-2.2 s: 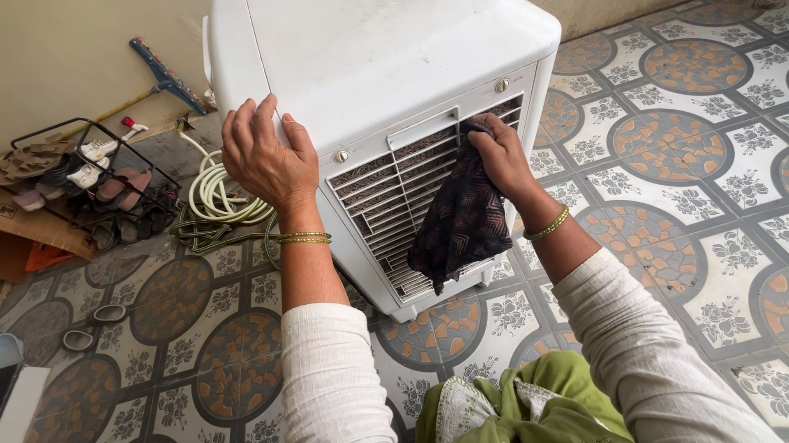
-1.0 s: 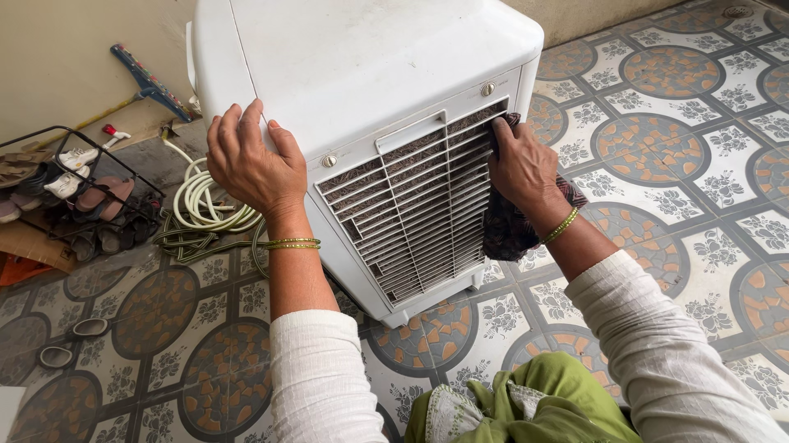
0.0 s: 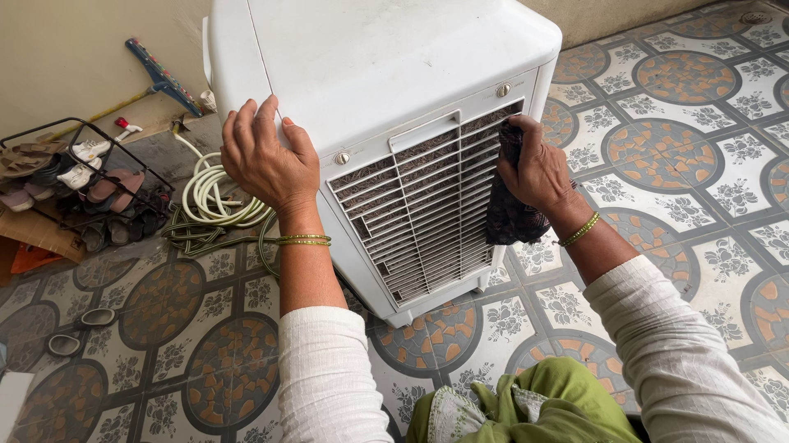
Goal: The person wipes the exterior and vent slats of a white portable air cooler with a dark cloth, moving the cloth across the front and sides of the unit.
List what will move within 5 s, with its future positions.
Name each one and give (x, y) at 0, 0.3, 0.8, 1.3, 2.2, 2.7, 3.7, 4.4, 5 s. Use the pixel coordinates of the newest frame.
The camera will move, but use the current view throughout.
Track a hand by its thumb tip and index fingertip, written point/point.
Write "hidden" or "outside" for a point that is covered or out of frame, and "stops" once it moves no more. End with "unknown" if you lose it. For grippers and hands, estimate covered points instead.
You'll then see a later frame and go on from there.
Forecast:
dark patterned cloth: (510, 207) (507, 216) (480, 221) (489, 223) (496, 228) (475, 227) (508, 226) (490, 233) (516, 238)
right hand: (505, 158)/(519, 121) (504, 153)/(518, 120) (471, 149)/(476, 147) (497, 145)/(485, 148) (486, 154)/(491, 148) (476, 155)/(466, 154) (495, 162)/(502, 163) (488, 172)/(475, 171) (503, 181)/(502, 160)

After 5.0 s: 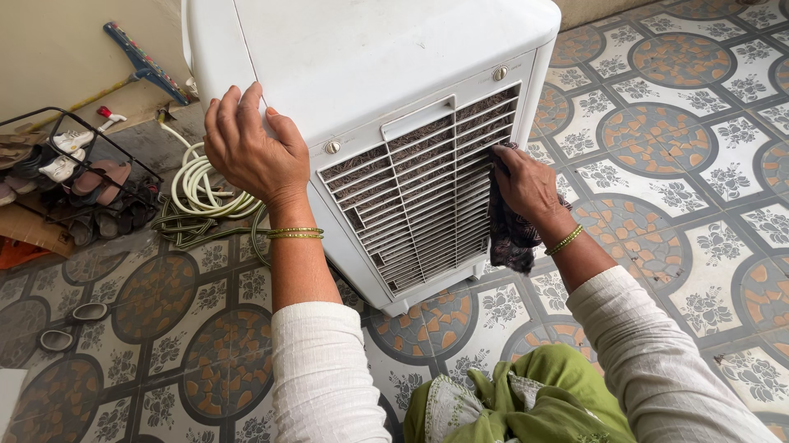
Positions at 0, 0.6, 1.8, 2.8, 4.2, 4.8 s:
dark patterned cloth: (510, 226) (484, 237) (506, 238) (473, 248) (496, 234) (462, 253)
right hand: (497, 168)/(496, 147) (473, 170)/(477, 160) (490, 175)/(493, 155) (489, 186)/(473, 183) (497, 197)/(486, 192) (469, 194)/(477, 195)

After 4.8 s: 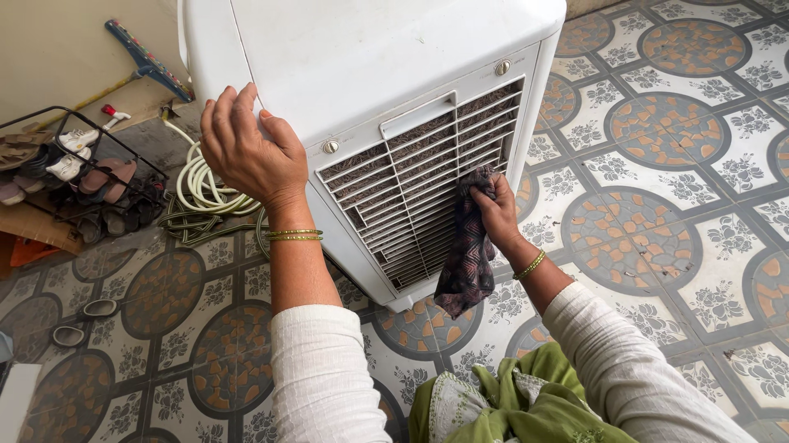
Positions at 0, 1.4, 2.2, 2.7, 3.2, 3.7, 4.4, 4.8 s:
dark patterned cloth: (467, 250) (479, 255) (496, 250) (499, 245) (494, 212) (471, 239) (492, 209) (460, 230)
right hand: (474, 189)/(482, 190) (462, 228)/(459, 214) (508, 213)/(500, 214) (532, 201)/(508, 209) (497, 195)/(507, 204) (480, 199)/(471, 202) (496, 188)/(499, 182) (467, 199)/(466, 198)

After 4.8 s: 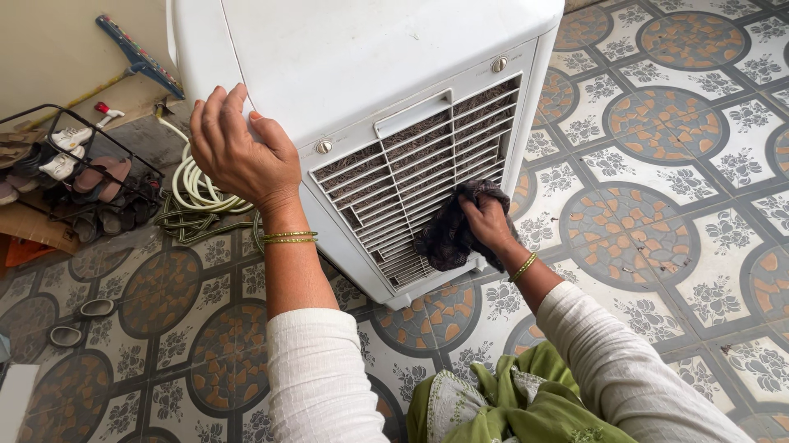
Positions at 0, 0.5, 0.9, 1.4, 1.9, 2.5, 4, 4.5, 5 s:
dark patterned cloth: (456, 229) (499, 236) (493, 220) (464, 243) (493, 235) (494, 237) (491, 254) (484, 248) (459, 272)
right hand: (463, 198)/(462, 197) (497, 209)/(497, 204) (490, 199)/(495, 194) (473, 209)/(465, 215) (496, 214)/(500, 206) (502, 214)/(502, 205) (494, 226)/(490, 218) (472, 217)/(481, 227) (471, 251)/(475, 258)

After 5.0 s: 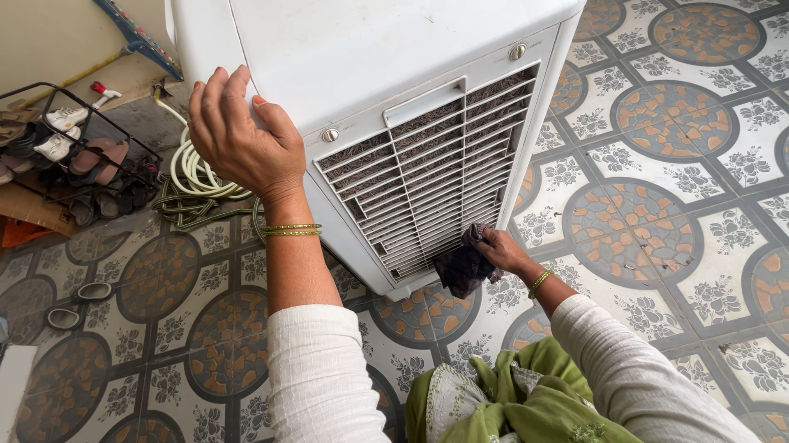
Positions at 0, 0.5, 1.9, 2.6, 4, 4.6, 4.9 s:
dark patterned cloth: (464, 265) (492, 240) (494, 245) (469, 258) (485, 261) (492, 244) (505, 262)
right hand: (476, 243)/(480, 250) (491, 221)/(498, 224) (492, 223)/(497, 224) (474, 238)/(477, 230) (462, 249)/(472, 232) (507, 240)/(510, 227) (505, 249)/(508, 231)

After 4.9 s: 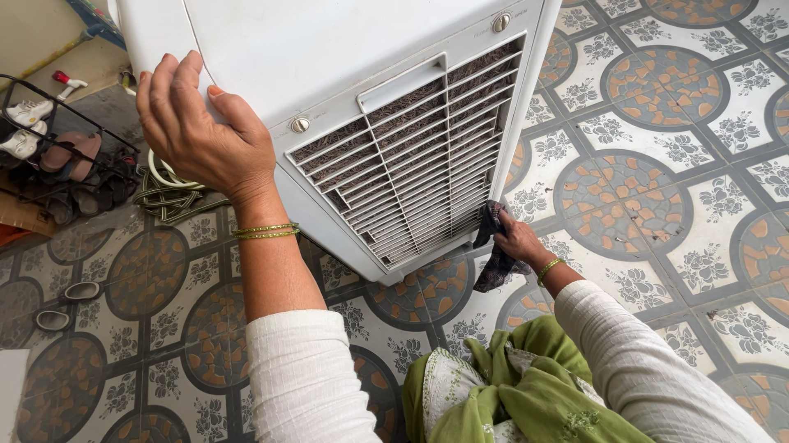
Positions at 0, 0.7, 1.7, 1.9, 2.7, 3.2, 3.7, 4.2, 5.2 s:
dark patterned cloth: (496, 249) (470, 258) (491, 258) (491, 245) (486, 272) (478, 275) (480, 255) (491, 219) (490, 224)
right hand: (496, 235)/(498, 217) (451, 241)/(463, 205) (493, 222)/(486, 222) (494, 218)/(486, 220) (504, 224)/(494, 234) (486, 245)/(485, 246) (502, 223)/(488, 232) (485, 217)/(490, 218) (496, 236)/(495, 224)

